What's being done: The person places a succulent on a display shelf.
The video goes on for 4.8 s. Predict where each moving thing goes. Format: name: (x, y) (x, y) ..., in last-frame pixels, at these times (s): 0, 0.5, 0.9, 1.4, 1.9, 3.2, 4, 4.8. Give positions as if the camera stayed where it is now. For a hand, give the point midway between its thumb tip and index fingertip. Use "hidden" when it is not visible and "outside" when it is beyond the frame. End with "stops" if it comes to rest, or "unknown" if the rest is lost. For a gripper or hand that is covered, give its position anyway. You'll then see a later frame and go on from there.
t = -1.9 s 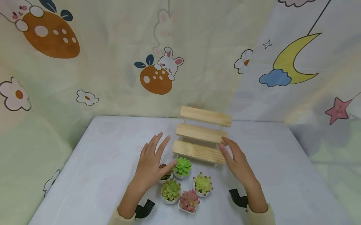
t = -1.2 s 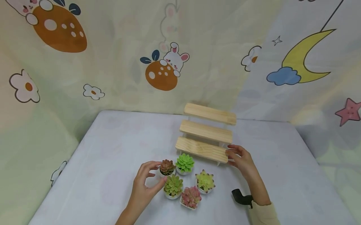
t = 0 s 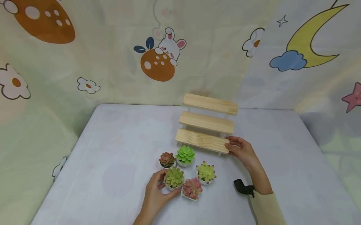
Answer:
olive-green succulent in round white pot: (174, 179) (173, 179) (170, 183) (169, 170) (174, 156) (182, 133) (189, 115) (198, 106)
left hand: (175, 181) (175, 181) (172, 183) (171, 171) (175, 158) (182, 135) (189, 117) (198, 109)

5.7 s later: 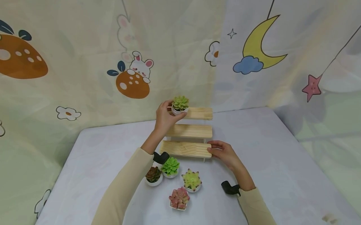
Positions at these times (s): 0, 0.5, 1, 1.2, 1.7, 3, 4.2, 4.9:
left hand: (182, 107) (182, 107) (183, 107) (182, 107) (174, 113) (173, 155) (182, 196) (184, 199)

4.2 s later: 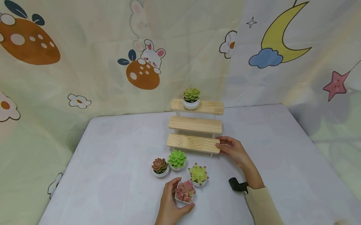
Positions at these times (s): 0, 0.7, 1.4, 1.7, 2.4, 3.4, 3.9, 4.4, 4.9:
pink succulent in square white pot: (185, 192) (187, 193) (181, 174) (178, 162) (174, 140) (177, 121) (179, 119) stops
left hand: (189, 191) (191, 194) (186, 176) (183, 163) (178, 140) (181, 121) (183, 119) stops

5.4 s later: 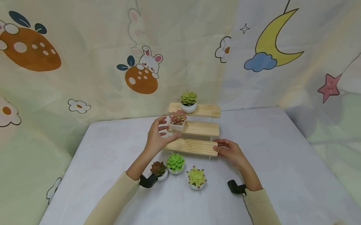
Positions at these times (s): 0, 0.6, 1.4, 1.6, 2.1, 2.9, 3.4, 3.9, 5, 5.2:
reddish-brown succulent in round white pot: (159, 171) (159, 171) (159, 171) (159, 171) (158, 170) (155, 167) (155, 160) (164, 155) (185, 142) (189, 139)
left hand: (174, 126) (165, 142) (160, 164) (161, 167) (162, 171) (158, 168) (158, 161) (167, 155) (188, 142) (191, 140)

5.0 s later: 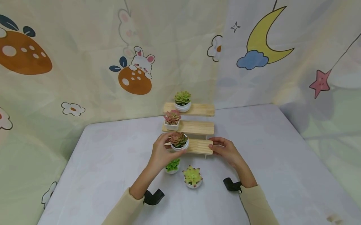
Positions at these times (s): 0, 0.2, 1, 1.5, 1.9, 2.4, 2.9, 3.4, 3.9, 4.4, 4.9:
reddish-brown succulent in round white pot: (179, 141) (182, 139) (194, 133) (198, 129) (198, 124) stops
left hand: (182, 142) (186, 139) (198, 133) (201, 129) (201, 124) (202, 123) (201, 123) (202, 123) (202, 123) (199, 126) (196, 132)

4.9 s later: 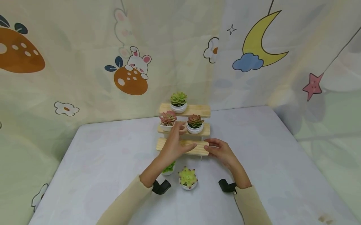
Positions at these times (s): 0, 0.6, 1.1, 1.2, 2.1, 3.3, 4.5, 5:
bright green succulent in round white pot: (169, 167) (169, 167) (169, 167) (169, 167) (166, 164) (164, 158) (165, 142) (166, 141)
left hand: (192, 133) (175, 147) (167, 157) (167, 158) (169, 166) (167, 159) (168, 143) (169, 142)

